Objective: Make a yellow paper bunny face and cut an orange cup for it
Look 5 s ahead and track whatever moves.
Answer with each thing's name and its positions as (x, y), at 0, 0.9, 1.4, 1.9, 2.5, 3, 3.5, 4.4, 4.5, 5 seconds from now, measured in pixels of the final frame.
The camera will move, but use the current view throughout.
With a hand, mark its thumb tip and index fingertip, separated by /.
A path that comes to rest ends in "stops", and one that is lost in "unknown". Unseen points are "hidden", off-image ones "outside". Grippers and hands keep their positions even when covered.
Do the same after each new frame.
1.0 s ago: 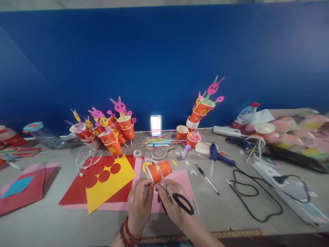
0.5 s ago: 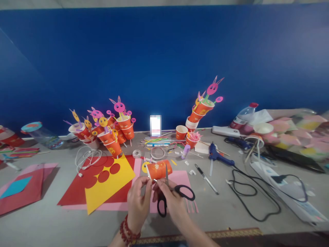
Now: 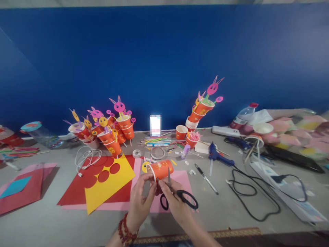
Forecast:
orange paper cup: (161, 170) (144, 209) (144, 218) (143, 218) (149, 207) (149, 207) (155, 195) (157, 189) (158, 189) (167, 191)
black-handled scissors: (173, 192) (178, 192) (175, 207) (167, 193) (170, 186) (202, 197) (209, 176) (195, 165) stops
left hand: (153, 183)/(153, 177) (154, 183)/(160, 184) (163, 197)/(160, 190) (161, 188)/(157, 188) (152, 184)/(154, 182) (148, 186)/(148, 181) (147, 194)/(155, 192) (150, 201)/(160, 205) (151, 203)/(160, 206) (159, 208)/(156, 187)
right hand: (161, 180)/(158, 191) (162, 196)/(161, 200) (164, 208)/(162, 220) (159, 199)/(161, 208) (158, 187)/(164, 197) (191, 186)/(185, 182) (209, 172)/(201, 165) (201, 163)/(194, 158) (199, 165)/(194, 157) (165, 203)/(164, 178)

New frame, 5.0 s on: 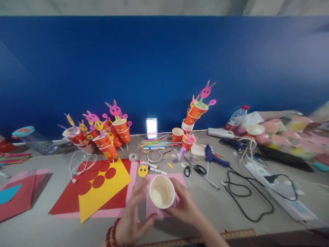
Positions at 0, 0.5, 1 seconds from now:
orange paper cup: (162, 194) (145, 185) (143, 199)
left hand: (154, 213)/(150, 191) (139, 181)/(151, 180) (138, 213)/(153, 191)
right hand: (160, 207)/(159, 181) (193, 167)/(189, 165) (194, 165)/(193, 166)

